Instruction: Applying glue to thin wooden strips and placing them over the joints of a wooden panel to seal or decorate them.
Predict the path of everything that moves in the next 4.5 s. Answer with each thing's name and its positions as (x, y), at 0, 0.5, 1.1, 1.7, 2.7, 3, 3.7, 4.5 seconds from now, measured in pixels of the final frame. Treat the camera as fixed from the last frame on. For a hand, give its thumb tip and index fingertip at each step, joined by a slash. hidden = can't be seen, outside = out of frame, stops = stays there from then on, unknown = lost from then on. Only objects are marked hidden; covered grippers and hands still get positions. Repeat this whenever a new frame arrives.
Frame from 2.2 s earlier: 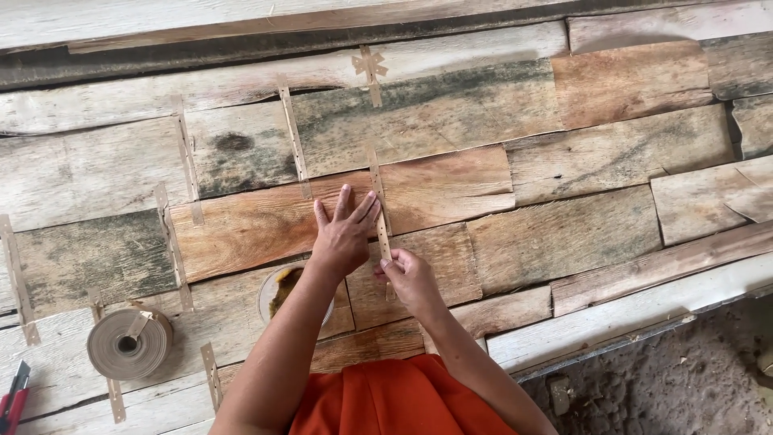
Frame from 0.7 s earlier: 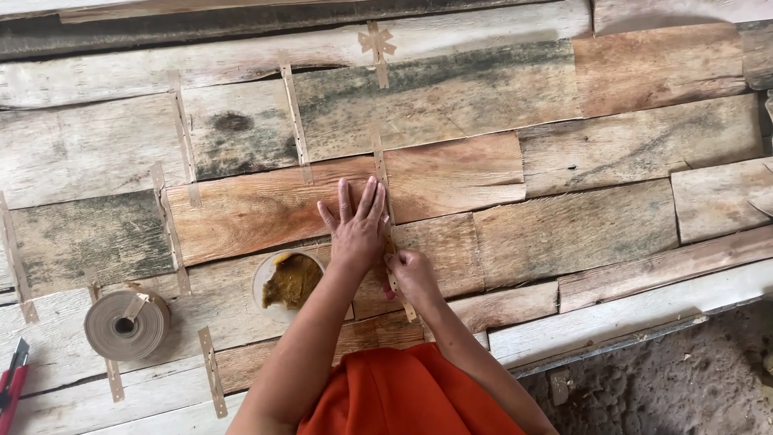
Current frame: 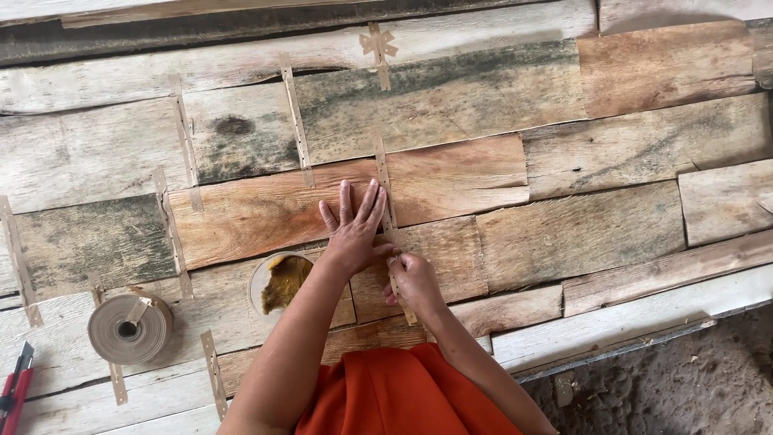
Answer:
long perforated brown paper tape strip: (386, 196) (382, 192) (374, 181) stops
short perforated brown paper tape strip: hidden hidden (415, 190) (409, 180) (404, 194) (407, 206) (409, 191) (403, 188)
left hand: (393, 254)/(382, 192) (388, 251)/(379, 190) (388, 250)/(364, 185) (388, 253)/(363, 190) (383, 251)/(368, 188) (382, 262)/(368, 187) (383, 240)/(365, 187) (385, 241)/(368, 187)
right hand: (392, 261)/(388, 277) (386, 256)/(381, 271) (379, 208)/(412, 190) (372, 195)/(408, 180) (380, 231)/(401, 196) (374, 241)/(409, 209) (379, 220)/(408, 194) (379, 216)/(402, 192)

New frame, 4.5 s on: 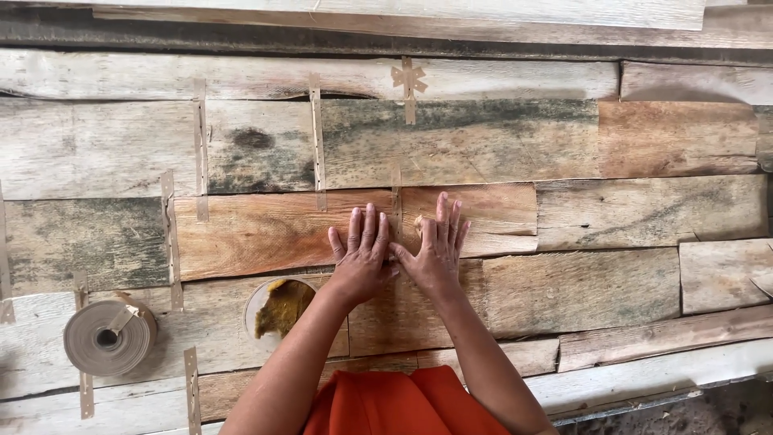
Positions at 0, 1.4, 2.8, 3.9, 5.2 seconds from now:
short perforated brown paper tape strip: (419, 222) (423, 224) (329, 394) (279, 292) (250, 333)
left hand: (393, 273)/(383, 217) (396, 276)/(388, 214) (337, 407)/(340, 399) (264, 320)/(260, 307) (223, 386)/(230, 351)
right hand: (391, 248)/(418, 227) (395, 257)/(421, 226) (321, 412)/(317, 413) (298, 268)/(309, 260) (304, 287)/(286, 278)

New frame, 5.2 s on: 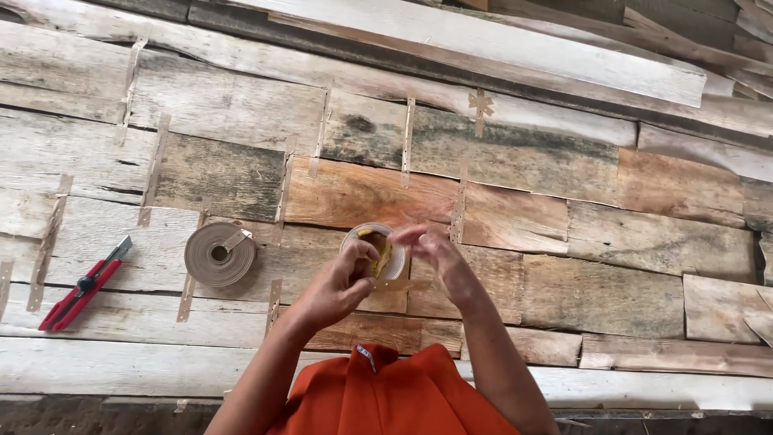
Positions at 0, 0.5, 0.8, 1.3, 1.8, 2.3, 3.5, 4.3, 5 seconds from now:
short perforated brown paper tape strip: (382, 259) (378, 268) (373, 253) (447, 235) (451, 248) (444, 250) (427, 258) (425, 255) (426, 262)
clear plastic tub with yellow-brown contents: (373, 253) (373, 253) (373, 257) (340, 258) (354, 259) stops
left hand: (367, 285)/(377, 259) (331, 242)/(326, 225) (374, 292)/(381, 251) (328, 295)/(348, 260) (403, 323)/(406, 279) (420, 277)/(416, 252) (421, 231)/(418, 229) (416, 226)/(416, 221) (425, 262)/(430, 243)
right hand: (421, 234)/(402, 233) (391, 275)/(394, 284) (386, 268)/(385, 274) (450, 246)/(445, 251) (445, 264)/(445, 262) (444, 264)/(438, 267) (425, 270)/(422, 279) (426, 274)/(421, 282) (424, 273)/(423, 285)

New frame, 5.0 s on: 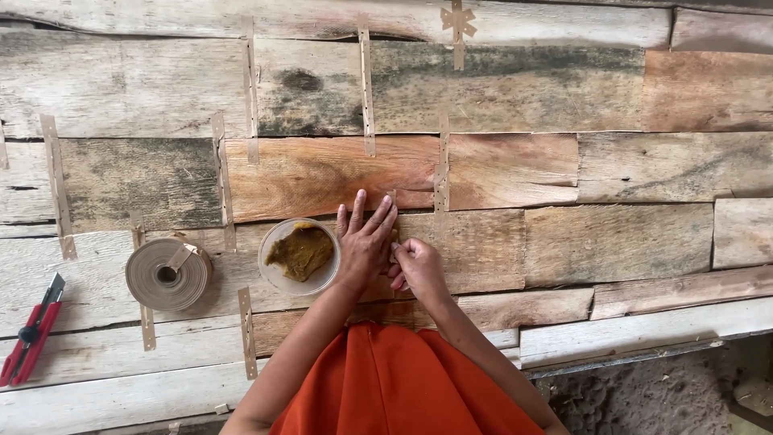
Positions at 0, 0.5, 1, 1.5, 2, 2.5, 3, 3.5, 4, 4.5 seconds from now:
short perforated brown paper tape strip: (394, 234) (393, 236) (395, 250) stops
left hand: (394, 231)/(398, 208) (394, 236)/(396, 211) (397, 247)/(397, 212) (397, 258)/(391, 208) (399, 257)/(386, 206) (398, 253)/(387, 203) (392, 243)/(395, 218) (394, 250)/(384, 208) stops
right hand: (394, 246)/(394, 258) (390, 252)/(397, 262) (405, 231)/(413, 221) (399, 231)/(415, 211) (385, 212)/(420, 178) (397, 222)/(410, 185) (395, 265)/(406, 208) (391, 227)/(421, 176) (395, 217)/(416, 164) (392, 199)/(412, 165)

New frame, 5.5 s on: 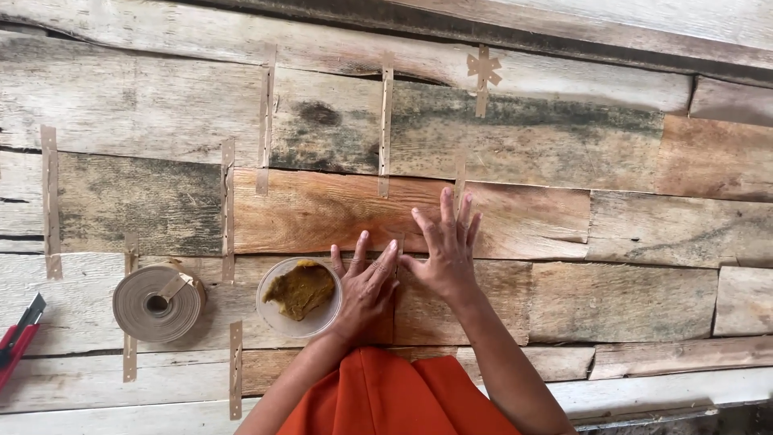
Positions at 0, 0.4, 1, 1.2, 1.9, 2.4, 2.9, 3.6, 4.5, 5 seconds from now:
left hand: (397, 282)/(396, 244) (392, 281)/(400, 244) (402, 279)/(400, 246) (403, 283)/(399, 248) (433, 228)/(441, 190) (436, 222)/(440, 178) (441, 215)/(443, 179) stops
right hand: (397, 255)/(416, 209) (403, 275)/(419, 220) (392, 310)/(413, 249) (408, 263)/(436, 224) (496, 209)/(491, 200) (490, 146)/(481, 127) (449, 159)/(439, 130) (512, 144)/(489, 121) (484, 142)/(472, 118) (453, 189)/(438, 167)

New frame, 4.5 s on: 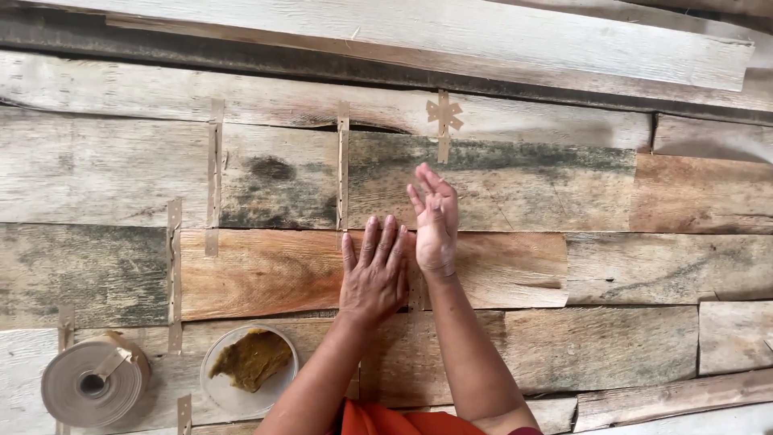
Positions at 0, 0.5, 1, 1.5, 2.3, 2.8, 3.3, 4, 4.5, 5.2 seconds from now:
roll of brown paper tape: (93, 384) (93, 384) (93, 384) (93, 384) (93, 384) (93, 384) (93, 384) (137, 398) outside outside
left hand: (401, 264)/(404, 229) (403, 263)/(403, 230) (400, 264)/(401, 226) (401, 260)/(400, 227) (399, 259)/(400, 226) (401, 358)/(412, 332) outside outside/(125, 409) outside outside
right hand: (439, 199)/(428, 172) (410, 250)/(395, 225) (398, 262)/(391, 238) (407, 196)/(408, 164) (478, 223)/(468, 203) (419, 334)/(414, 317) outside/(335, 434) (174, 393)/(148, 369) outside outside

